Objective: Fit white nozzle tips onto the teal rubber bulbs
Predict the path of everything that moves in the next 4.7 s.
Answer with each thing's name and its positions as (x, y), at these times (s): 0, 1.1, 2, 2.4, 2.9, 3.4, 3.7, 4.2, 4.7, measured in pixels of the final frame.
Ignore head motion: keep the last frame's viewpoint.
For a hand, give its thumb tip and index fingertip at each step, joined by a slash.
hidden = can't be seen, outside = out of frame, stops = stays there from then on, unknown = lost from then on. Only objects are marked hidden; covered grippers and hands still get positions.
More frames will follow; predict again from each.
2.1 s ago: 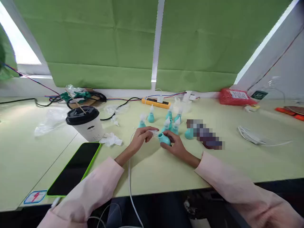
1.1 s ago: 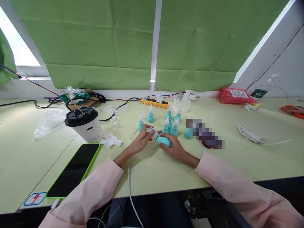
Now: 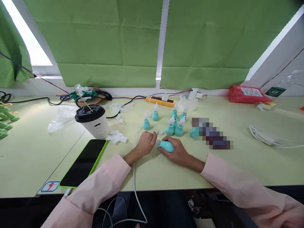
teal rubber bulb: (167, 146) (166, 146) (169, 146) (171, 145) (171, 146) (173, 144) (172, 145) (172, 146) (170, 148)
clear plastic nozzle tube: (158, 143) (158, 142) (165, 136) (168, 134) (168, 135) (172, 133) (170, 134) (168, 135) (164, 140)
white nozzle tip: (161, 132) (161, 132) (161, 132) (161, 132) (154, 134) (153, 134) (153, 134) (156, 132) (158, 132)
left hand: (157, 134)/(151, 141) (159, 132)/(152, 144) (152, 133)/(152, 132) (153, 134)/(152, 134) (155, 135)/(154, 134) (152, 137)/(154, 132) (155, 137)/(154, 133) (161, 134)/(157, 132) (162, 133)/(161, 131)
right hand: (160, 149)/(162, 144) (160, 147)/(161, 147) (166, 139)/(165, 139) (167, 140)/(167, 141) (166, 141)/(167, 141) (171, 139)/(170, 139) (170, 140)/(168, 141) (167, 136)/(166, 139) (163, 142)/(163, 145)

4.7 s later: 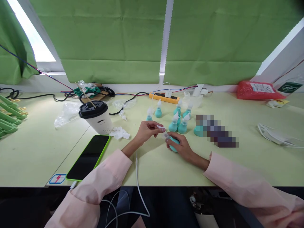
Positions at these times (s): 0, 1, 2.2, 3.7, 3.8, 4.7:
teal rubber bulb: (173, 145) (174, 147) (175, 147) (184, 135) (188, 132) (180, 135)
clear plastic nozzle tube: (167, 137) (166, 135) (167, 137) (185, 126) (190, 122) (184, 127)
white nozzle tip: (162, 129) (163, 131) (164, 132) (186, 120) (191, 118) (186, 123)
left hand: (165, 130)/(164, 128) (163, 128)/(163, 130) (164, 132)/(165, 133) (160, 126)/(164, 125) (161, 131)/(163, 127) (152, 127)/(154, 126)
right hand: (166, 139)/(166, 142) (168, 136)/(165, 139) (167, 138)/(165, 142) (181, 127)/(182, 128) (186, 126)/(187, 125) (181, 125)/(182, 121)

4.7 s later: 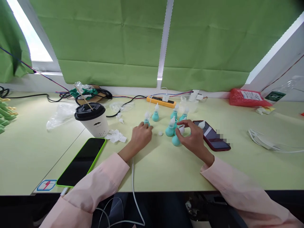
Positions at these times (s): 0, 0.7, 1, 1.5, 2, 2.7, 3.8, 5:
clear plastic nozzle tube: hidden hidden hidden hidden hidden (153, 130) (156, 138) (160, 141)
teal bulb with white nozzle: (146, 121) (146, 121) (140, 127) (136, 128) stops
left hand: (149, 130)/(151, 130) (149, 131)/(151, 132) (169, 133)/(169, 137) (164, 128)/(166, 133) (150, 118)/(152, 116) (157, 128)/(162, 127) (157, 138)/(161, 133) (160, 140)/(161, 135)
right hand: (178, 129)/(179, 125) (174, 133)/(176, 130) (169, 140)/(169, 134) (169, 138)/(167, 131) (167, 144)/(163, 139) (160, 146)/(159, 143) (162, 145)/(160, 142) (165, 143)/(163, 143)

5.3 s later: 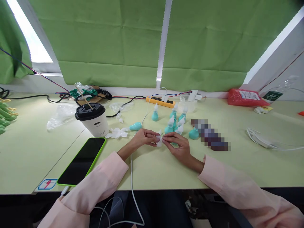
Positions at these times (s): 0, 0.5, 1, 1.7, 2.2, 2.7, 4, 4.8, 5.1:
teal rubber bulb: (175, 124) (175, 124) (175, 124) (175, 124) (175, 124) (175, 124) (175, 123) (162, 141) (161, 147)
clear plastic nozzle tube: (160, 141) (159, 141) (158, 140) (159, 140) (159, 141) (157, 140) (155, 135) (145, 131) (149, 128)
left hand: (159, 140)/(161, 135) (159, 139)/(161, 135) (160, 140)/(161, 134) (158, 140)/(163, 135) (158, 141)/(165, 137) (157, 137)/(162, 132) (155, 131)/(159, 130) (149, 127)/(150, 127) (153, 128)/(156, 126)
right hand: (165, 141)/(162, 141) (165, 142)/(162, 142) (163, 143)/(160, 142) (161, 146)/(160, 133) (161, 146)/(159, 134) (163, 144)/(161, 134) (172, 115)/(174, 118) (165, 137)/(161, 137) (158, 148)/(156, 138)

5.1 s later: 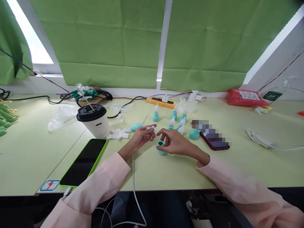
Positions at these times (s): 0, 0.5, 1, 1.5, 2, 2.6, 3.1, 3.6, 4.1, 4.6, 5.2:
teal rubber bulb: (162, 148) (161, 149) (167, 147) (166, 148) (162, 151) (165, 149) (166, 153) (167, 157) (167, 151) (166, 160) (170, 152)
clear plastic nozzle tube: (151, 129) (151, 130) (149, 134) (152, 143) (153, 146) (156, 146) hidden hidden hidden (154, 157) (160, 143)
white nozzle tip: (161, 133) (161, 133) (161, 133) (161, 133) (161, 133) (161, 133) (161, 133) (161, 133) (161, 133) (157, 134) (154, 134)
left hand: (154, 129)/(157, 126) (156, 131)/(158, 126) (152, 131)/(154, 127) (154, 139)/(154, 139) (154, 139)/(155, 138) (156, 139)/(157, 140) (158, 141)/(160, 144) (159, 143)/(161, 145) (158, 139)/(150, 148) (159, 137)/(163, 132) (158, 135)/(157, 134)
right hand: (160, 149)/(157, 139) (159, 154)/(158, 139) (162, 151)/(164, 140) (160, 155)/(166, 145) (160, 153)/(159, 149) (160, 151)/(162, 145) (161, 149)/(159, 146) (159, 152)/(155, 152) (160, 152)/(158, 148) (159, 164)/(155, 158) (164, 149)/(162, 149)

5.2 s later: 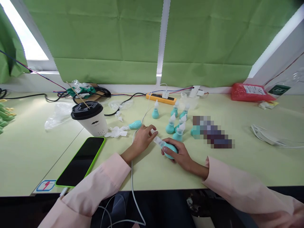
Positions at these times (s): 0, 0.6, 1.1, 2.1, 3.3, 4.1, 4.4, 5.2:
teal rubber bulb: (170, 151) (170, 145) (171, 144) (171, 146) (169, 148) (164, 141) (164, 137) (165, 135)
clear plastic nozzle tube: (159, 141) (162, 136) (162, 134) (162, 136) (162, 136) (162, 136) (164, 133) (160, 128)
white nozzle tip: (153, 132) (156, 126) (158, 129) (157, 130) (158, 132) (160, 133) (164, 129) (157, 123)
teal bulb with white nozzle: (135, 125) (135, 125) (135, 125) (135, 125) (135, 125) (138, 123) (149, 122) (154, 130)
left hand: (157, 133)/(157, 132) (154, 127)/(157, 124) (157, 129)/(162, 130) (158, 132)/(160, 128) (160, 131)/(162, 133) (135, 126)/(140, 120) (144, 126)/(149, 121) (153, 129)/(153, 123)
right hand: (163, 147)/(161, 147) (165, 139)/(163, 142) (165, 140)/(163, 141) (165, 140)/(163, 142) (165, 139)/(163, 143) (162, 142)/(161, 138) (164, 137)/(168, 125) (165, 137)/(160, 130)

